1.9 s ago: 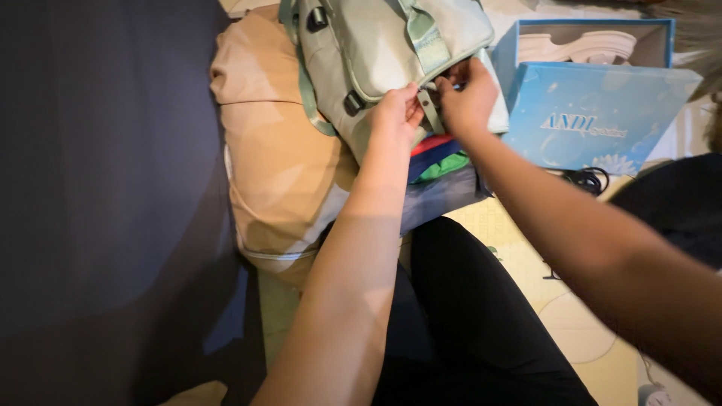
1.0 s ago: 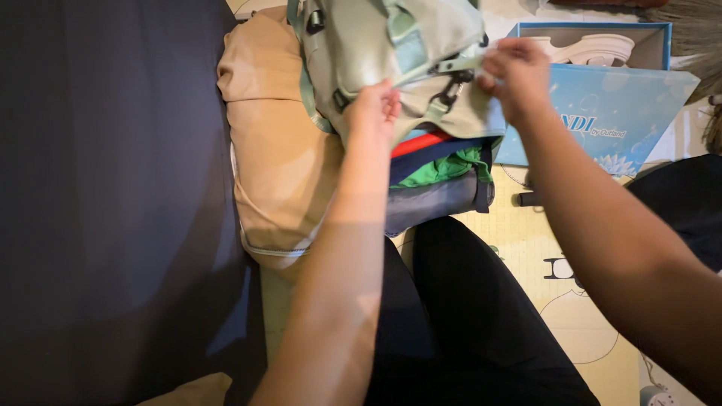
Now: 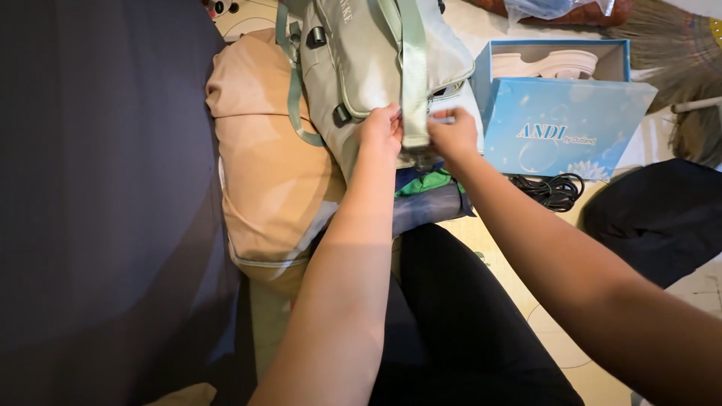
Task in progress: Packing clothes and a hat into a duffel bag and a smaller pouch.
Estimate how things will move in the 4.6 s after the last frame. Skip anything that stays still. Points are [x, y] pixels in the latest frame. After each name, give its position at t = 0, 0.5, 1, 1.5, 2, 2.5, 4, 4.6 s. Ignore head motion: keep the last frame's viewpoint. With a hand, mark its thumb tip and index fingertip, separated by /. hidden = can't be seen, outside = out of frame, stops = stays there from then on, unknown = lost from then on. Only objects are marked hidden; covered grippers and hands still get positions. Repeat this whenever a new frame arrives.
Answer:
mint green duffel bag: [389, 73] [379, 79] [381, 79] [387, 69] [389, 78] [407, 67] [487, 78] [510, 124]
left hand: [394, 105]/[393, 105] [377, 104]/[372, 107] [370, 92]/[372, 107] [433, 79]/[434, 82] [450, 119]/[451, 118] [417, 99]/[397, 99] [448, 138]/[427, 67] [547, 219]/[554, 172]
right hand: [426, 114]/[425, 115] [440, 99]/[449, 105] [468, 65]/[462, 78] [463, 82]/[460, 94] [469, 98]/[475, 96] [465, 73]/[469, 81] [445, 135]/[493, 94] [576, 224]/[637, 231]

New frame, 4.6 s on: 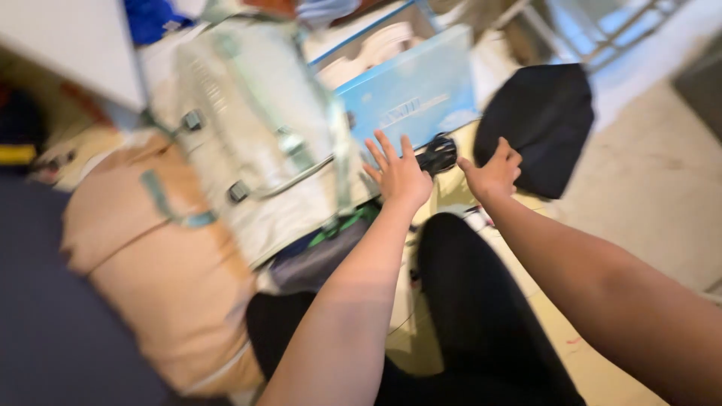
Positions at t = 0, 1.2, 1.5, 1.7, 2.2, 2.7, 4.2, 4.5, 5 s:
black roll-top pouch with striped strap: [536, 126] [372, 68] [352, 138] [353, 163] [331, 126] [254, 30] [315, 83] [347, 105] [299, 104]
left hand: [423, 175]/[402, 136] [321, 110]/[295, 113] [278, 111]/[259, 109] [316, 75]/[307, 77] [266, 83]/[192, 82] [285, 37]/[216, 50] [227, 9]/[238, 29] [281, 53]/[286, 52] [200, 48]/[152, 70]
right hand: [456, 162]/[503, 137] [398, 103]/[376, 133] [419, 76]/[446, 62] [375, 138]/[363, 66] [368, 25]/[366, 19] outside [360, 35]/[336, 2] [332, 45]/[323, 38] [338, 33]/[350, 22]

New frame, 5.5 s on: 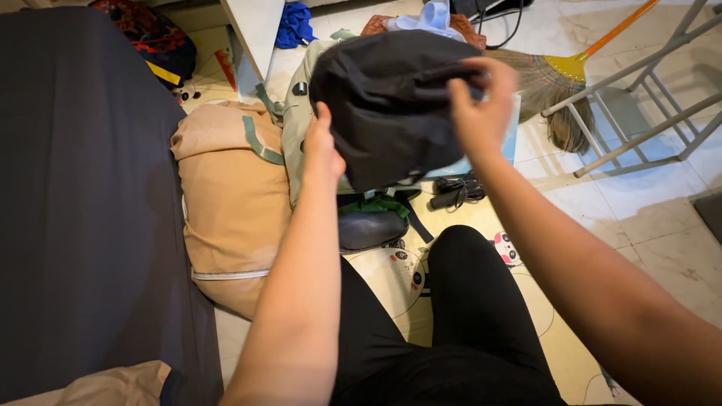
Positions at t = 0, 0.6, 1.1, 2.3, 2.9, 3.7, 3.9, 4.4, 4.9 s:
black roll-top pouch with striped strap: [395, 107] [397, 121] [408, 128] [390, 161] [393, 159] [403, 119] [396, 130] [394, 126] [385, 131]
left hand: [320, 103]/[332, 101] [375, 104]/[349, 118] [364, 126]/[359, 109] [355, 162]/[361, 179] [344, 154]/[355, 162] [357, 101]/[349, 95] [350, 82]/[329, 90] [361, 119]/[350, 105] [326, 94]/[316, 85]
right hand: [447, 89]/[459, 71] [425, 112]/[431, 100] [448, 113]/[459, 86] [420, 149]/[420, 168] [419, 152]/[432, 107] [445, 96]/[446, 85] [440, 94]/[438, 91] [444, 86]/[441, 81] [477, 54]/[475, 56]

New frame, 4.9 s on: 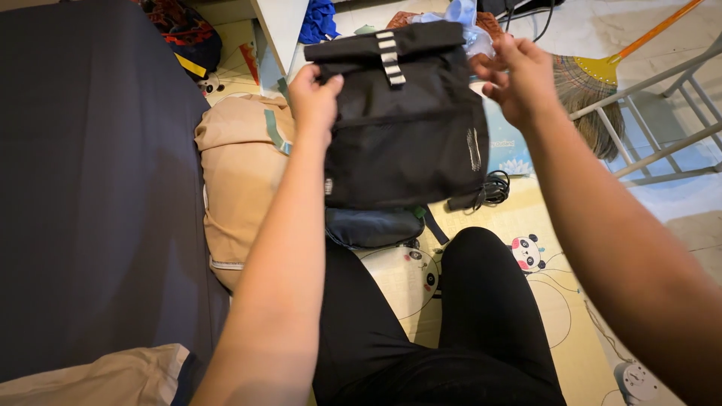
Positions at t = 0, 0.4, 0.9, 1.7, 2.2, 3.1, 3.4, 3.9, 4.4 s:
black roll-top pouch with striped strap: [400, 118] [391, 121] [407, 124] [421, 117] [377, 76] [402, 100] [405, 104] [395, 113] [413, 107]
left hand: [342, 80]/[332, 71] [346, 71]/[354, 67] [357, 109]/[348, 86] [338, 104]/[353, 93] [355, 83]/[374, 76] [323, 66]/[390, 53] [348, 90]/[391, 89] [349, 97]/[382, 91] [397, 148]/[380, 98]
right hand: [498, 40]/[495, 43] [436, 113]/[433, 101] [450, 84]/[460, 65] [466, 93]/[452, 91] [429, 121]/[415, 120] [429, 65]/[406, 77] [422, 94]/[428, 86] [424, 92]/[422, 96] [434, 99]/[461, 78]

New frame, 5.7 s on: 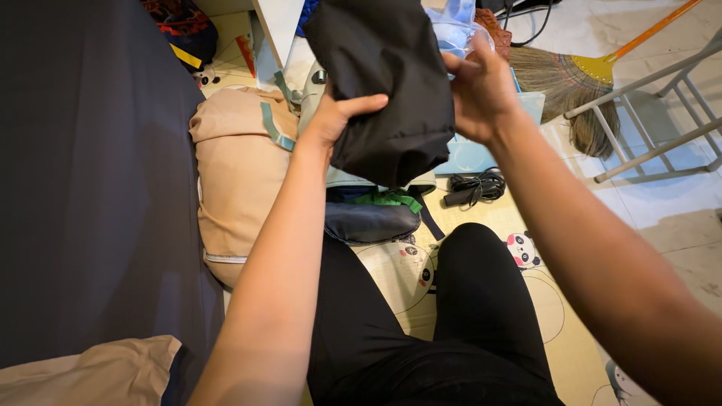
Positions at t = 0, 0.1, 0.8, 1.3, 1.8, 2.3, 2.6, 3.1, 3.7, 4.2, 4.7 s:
mint green duffel bag: [322, 101] [322, 101] [322, 101] [322, 101] [322, 101] [322, 101] [376, 106] [386, 109] [423, 69] [446, 34] [454, 13]
black roll-top pouch with striped strap: [386, 88] [389, 89] [436, 74] [432, 93] [489, 153] [487, 183] [458, 227] [414, 221] [425, 205] [417, 256] [449, 195]
left hand: [386, 102]/[370, 66] [392, 111]/[369, 68] [386, 101]/[368, 135] [390, 128]/[381, 126] [344, 198]/[317, 218] [362, 211]/[320, 195] [359, 204]/[357, 193] [374, 144]/[366, 148] [417, 163]/[409, 151] [414, 166]/[411, 158] [439, 154]/[430, 145]
right hand: [456, 21]/[410, 52] [435, 43]/[408, 70] [440, 92]/[453, 82] [461, 88]/[426, 93] [516, 155]/[493, 159] [513, 181]/[491, 186] [470, 200]/[462, 214] [433, 198]/[421, 206] [450, 176]/[422, 187] [422, 213]/[422, 227] [470, 161]/[472, 176]

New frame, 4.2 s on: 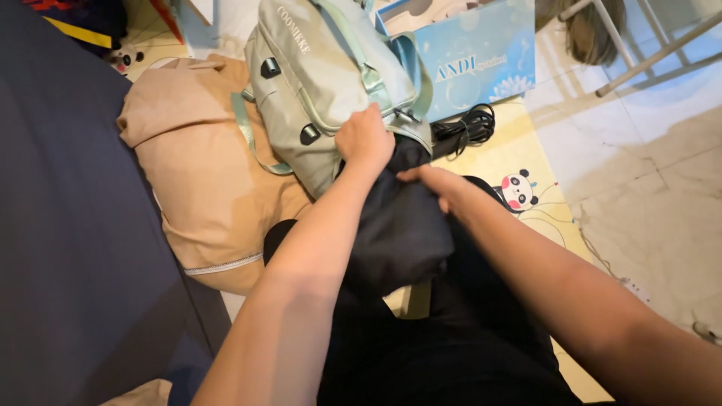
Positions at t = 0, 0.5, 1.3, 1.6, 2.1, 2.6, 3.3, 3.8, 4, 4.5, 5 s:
mint green duffel bag: [333, 85] [339, 72] [344, 62] [354, 68] [334, 84] [323, 90] [319, 114] [308, 101] [314, 106] [339, 117] [318, 93]
black roll-top pouch with striped strap: [400, 220] [423, 118] [439, 118] [444, 116] [426, 147] [421, 155] [403, 196] [399, 172] [398, 172] [362, 219] [362, 219]
left hand: [381, 130]/[376, 120] [406, 115]/[395, 105] [410, 97]/[390, 98] [421, 108]/[401, 119] [414, 114]/[396, 129] [417, 112]/[402, 124] [416, 125]/[399, 132] [417, 111]/[396, 117] [405, 141]/[390, 136] [364, 202]/[348, 200] [286, 124]/[293, 135]
right hand: [399, 178]/[402, 190] [446, 108]/[450, 123] [456, 90]/[437, 97] [459, 76]/[453, 92] [441, 110]/[481, 110] [444, 102]/[486, 92] [401, 131]/[398, 119] [372, 168]/[359, 144] [366, 174]/[361, 158] [465, 163]/[476, 144] [434, 140]/[441, 136]

